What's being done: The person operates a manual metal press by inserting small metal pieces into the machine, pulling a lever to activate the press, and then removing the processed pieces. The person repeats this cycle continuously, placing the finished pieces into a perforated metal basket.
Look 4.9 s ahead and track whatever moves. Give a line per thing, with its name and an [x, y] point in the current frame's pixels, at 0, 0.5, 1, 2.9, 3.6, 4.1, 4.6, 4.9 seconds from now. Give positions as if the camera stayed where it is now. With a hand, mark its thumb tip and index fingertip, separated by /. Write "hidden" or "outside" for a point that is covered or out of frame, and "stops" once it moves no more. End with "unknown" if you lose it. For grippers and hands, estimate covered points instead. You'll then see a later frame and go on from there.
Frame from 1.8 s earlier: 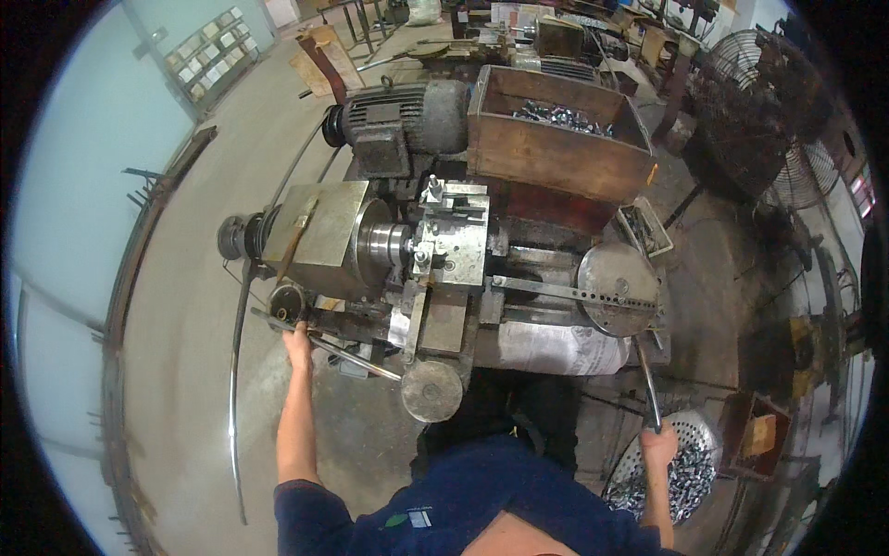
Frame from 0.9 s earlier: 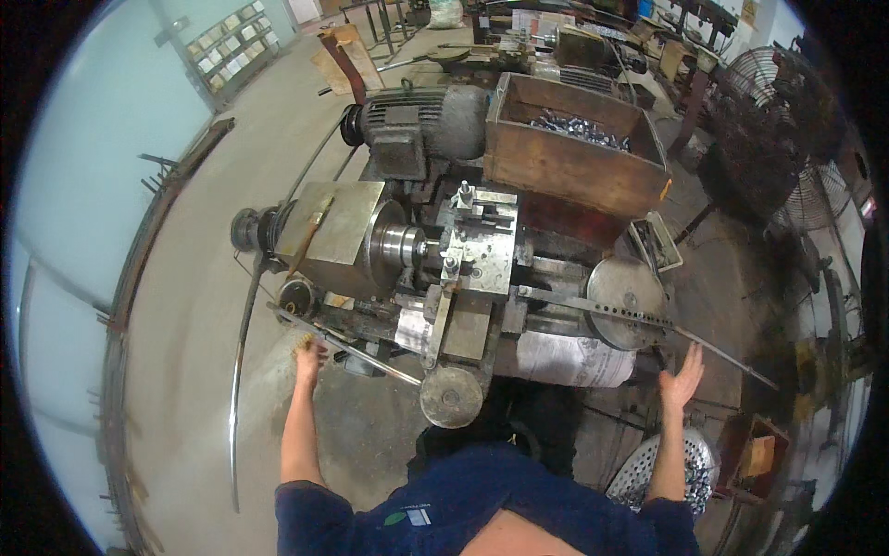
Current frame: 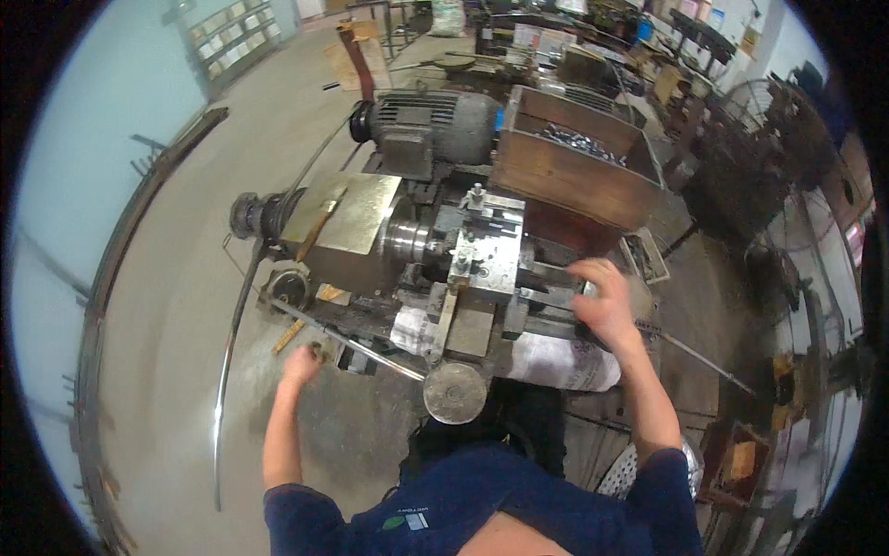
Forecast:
long bent steel clamping lever: [231, 334] [228, 344] [264, 334] [262, 348] stops
small shiny metal fitting: hidden hidden hidden hidden [636, 468] [574, 349] [530, 350] [482, 328]
left hand: [322, 357]/[314, 351] [224, 379]/[218, 382] [264, 399]/[255, 400] unknown
right hand: [577, 300]/[576, 274] [438, 267]/[444, 257] [432, 269]/[436, 257] [619, 488]/[627, 484] [629, 473]/[633, 470] [583, 405]/[584, 369] [536, 389]/[526, 365] [503, 373]/[492, 353]

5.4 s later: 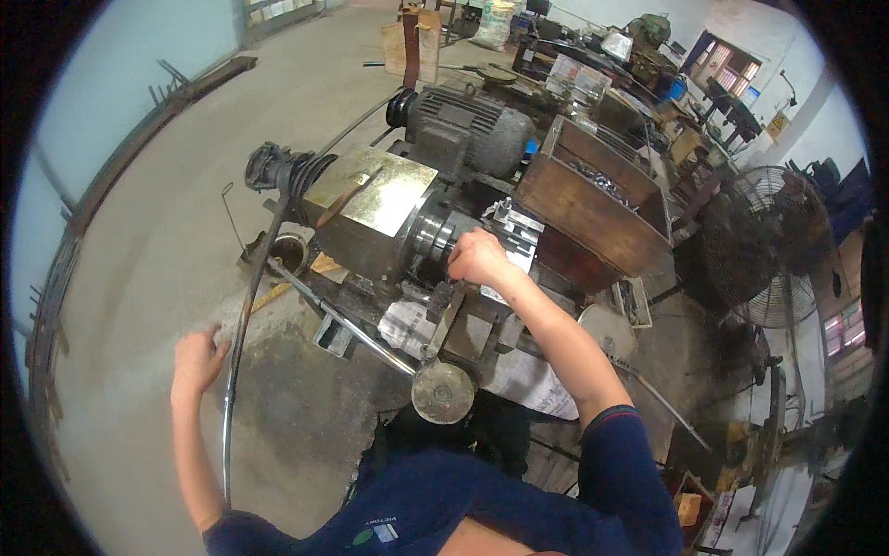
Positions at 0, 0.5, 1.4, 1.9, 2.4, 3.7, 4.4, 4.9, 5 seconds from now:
long bent steel clamping lever: [244, 317] [247, 315] [207, 277] [207, 277] [207, 277] [207, 277] [207, 277] [220, 287] [222, 289]
steel feed lever with large disc: [653, 391] [653, 391] [653, 391] [651, 394] [620, 417] [661, 396] stops
steel sliding tool carriage: [514, 254] [514, 254] [514, 254] [514, 254] [498, 270] [508, 265] stops
left hand: [229, 343]/[219, 330] [244, 363]/[234, 363] [312, 337]/[305, 326] [303, 313]/[297, 304] [297, 275]/[295, 277] [309, 321]/[296, 318] [321, 340]/[312, 331] [205, 311]/[197, 302] [208, 308]/[207, 310]
right hand: [461, 266]/[457, 260] [454, 256]/[459, 252] [568, 317]/[567, 302] [652, 413]/[663, 396] [625, 455]/[635, 450] [602, 430]/[623, 410] [617, 387]/[623, 370] [459, 266]/[461, 259] [457, 264]/[459, 259]

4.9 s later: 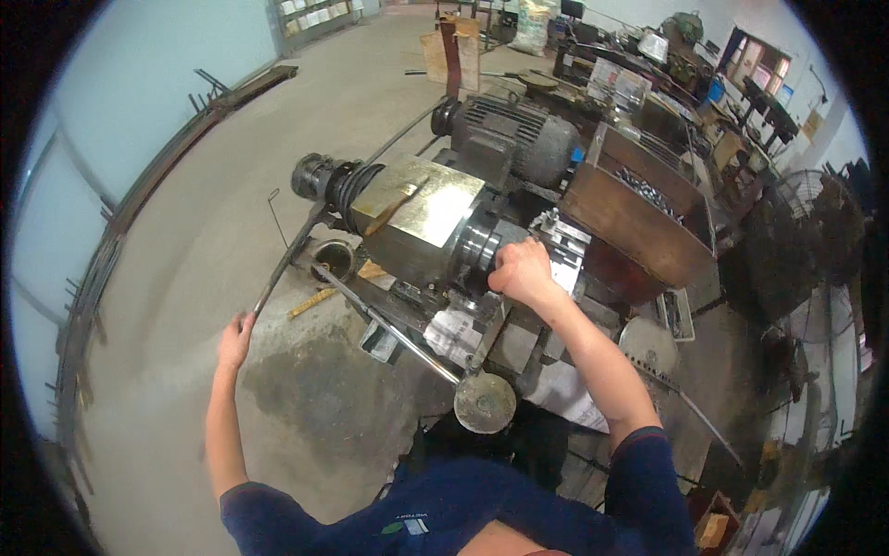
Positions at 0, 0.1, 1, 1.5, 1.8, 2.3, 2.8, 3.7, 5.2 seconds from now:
long bent steel clamping lever: [267, 292] [268, 294] [290, 292] [310, 291] [310, 291] [310, 291] [310, 291] [310, 291] [259, 284]
small shiny metal fitting: [501, 256] [502, 254] [529, 243] hidden hidden hidden hidden hidden hidden
small shiny metal fitting: hidden hidden hidden hidden hidden hidden [624, 516] [513, 256] [496, 256]
left hand: [251, 315]/[243, 306] [254, 312]/[253, 314] [287, 351]/[277, 350] [438, 329]/[441, 312] [426, 327]/[425, 321] [426, 320]/[424, 317] [423, 316]/[420, 308] [277, 323]/[272, 308] [234, 320]/[232, 317]
right hand: [505, 278]/[507, 270] [504, 275]/[506, 270] [532, 269]/[541, 261] [679, 301]/[688, 267] [686, 458]/[695, 446] [607, 529]/[615, 527] [610, 526]/[617, 523] [524, 285]/[522, 270] [581, 292]/[582, 278]

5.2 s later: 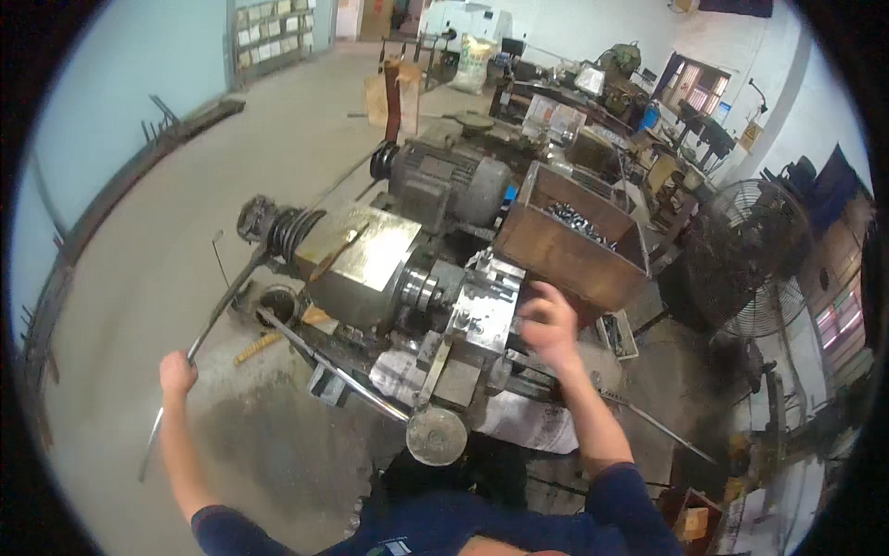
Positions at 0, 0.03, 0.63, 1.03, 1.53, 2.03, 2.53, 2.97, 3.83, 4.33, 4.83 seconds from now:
long bent steel clamping lever: [208, 328] [210, 330] [207, 324] [207, 324] [207, 324] [207, 324] [207, 324] [207, 324] [207, 324] [215, 327] [226, 318]
steel feed lever with large disc: [649, 420] [649, 420] [645, 417] [644, 422] [622, 445] [606, 453] [625, 441] [657, 419] stops
left hand: [185, 365]/[183, 361] [186, 368]/[184, 363] [217, 338]/[208, 326] [302, 381]/[300, 373] [291, 330]/[289, 338] [301, 334]/[303, 343] [302, 336]/[304, 347] [294, 356]/[292, 358] [311, 387]/[300, 377] [204, 370]/[195, 372] [214, 382]/[203, 379]
right hand: [525, 327]/[525, 313] [545, 334]/[545, 321] [650, 438]/[661, 421] [647, 444]/[656, 434] [630, 485]/[636, 479] [599, 504]/[607, 500] [639, 472]/[652, 454] [616, 442]/[642, 419] [603, 394]/[606, 375] [443, 318]/[449, 309] [437, 319]/[438, 309]

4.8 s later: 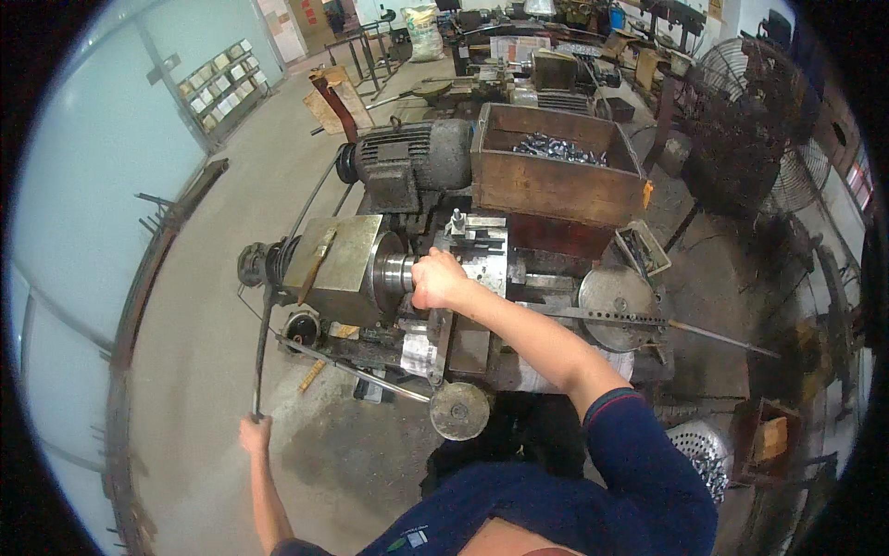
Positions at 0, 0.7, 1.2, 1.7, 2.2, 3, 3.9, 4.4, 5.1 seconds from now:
long bent steel clamping lever: [260, 361] [273, 352] [265, 352] [261, 355] [269, 346] [264, 348] [280, 368] [281, 398] [264, 391]
small shiny metal fitting: [420, 272] [518, 130] hidden hidden hidden hidden hidden hidden hidden
small shiny metal fitting: hidden hidden hidden hidden hidden [673, 462] [623, 354] [436, 268] [433, 264]
left hand: [266, 419]/[257, 420] [285, 387]/[287, 382] [270, 382]/[271, 379] [270, 386]/[270, 382] [275, 376]/[279, 371] [268, 381]/[274, 376] [288, 385]/[293, 382] [298, 444]/[286, 441] [262, 444]/[256, 440]
right hand: [428, 297]/[428, 287] [524, 203]/[512, 162] [702, 422]/[709, 414] [674, 462]/[681, 460] [669, 455]/[673, 454] [668, 472]/[671, 467] [631, 370]/[623, 358] [442, 288]/[441, 283] [429, 270]/[439, 267]

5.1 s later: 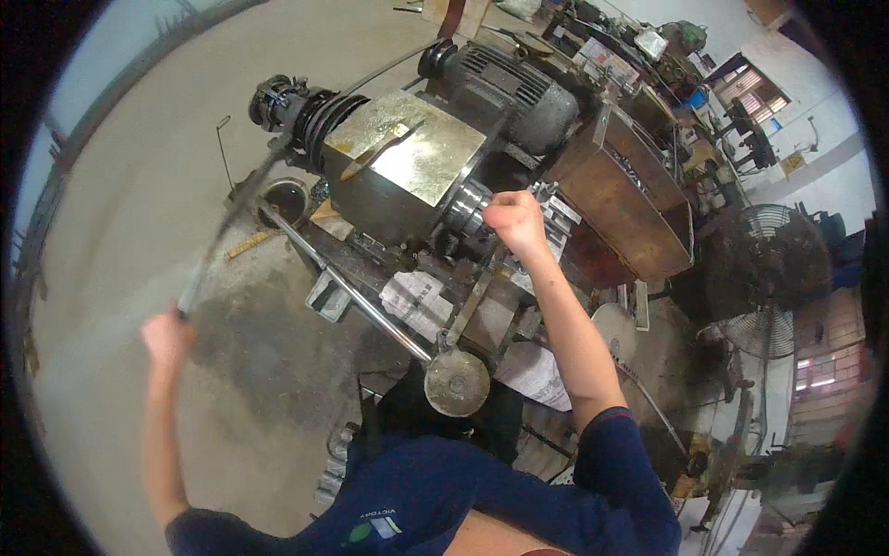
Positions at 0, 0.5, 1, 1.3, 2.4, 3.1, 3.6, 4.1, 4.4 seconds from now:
long bent steel clamping lever: [208, 257] [188, 231] [210, 248] [210, 245] [211, 260] [221, 245] stops
steel feed lever with large disc: [645, 393] [645, 393] [645, 393] [636, 387] [617, 400] [603, 413] [592, 415] [592, 414] [597, 409]
short steel lever with round hub: [361, 299] [361, 299] [361, 299] [361, 299] [361, 299] [334, 294] [369, 311] [362, 305] [364, 312]
steel sliding tool carriage: [545, 246] [545, 246] [545, 246] [545, 246] [537, 256] [527, 254] stops
small shiny metal fitting: [492, 213] [474, 208] [486, 221] [486, 221] [486, 221] [486, 221] [486, 221] hidden hidden
left hand: [180, 323]/[175, 315] [153, 284]/[147, 282] [175, 322]/[165, 312] [173, 319]/[162, 307] [206, 318]/[180, 298] [293, 290]/[291, 279] [292, 231]/[291, 233] [298, 233]/[293, 233] [293, 239]/[290, 236]
right hand: [491, 217]/[497, 219] [476, 215]/[478, 210] [596, 306]/[600, 294] [644, 406]/[652, 393] [621, 432]/[627, 428] [603, 449]/[612, 446] [584, 470]/[589, 471] [580, 472]/[585, 470] [601, 458]/[615, 448]

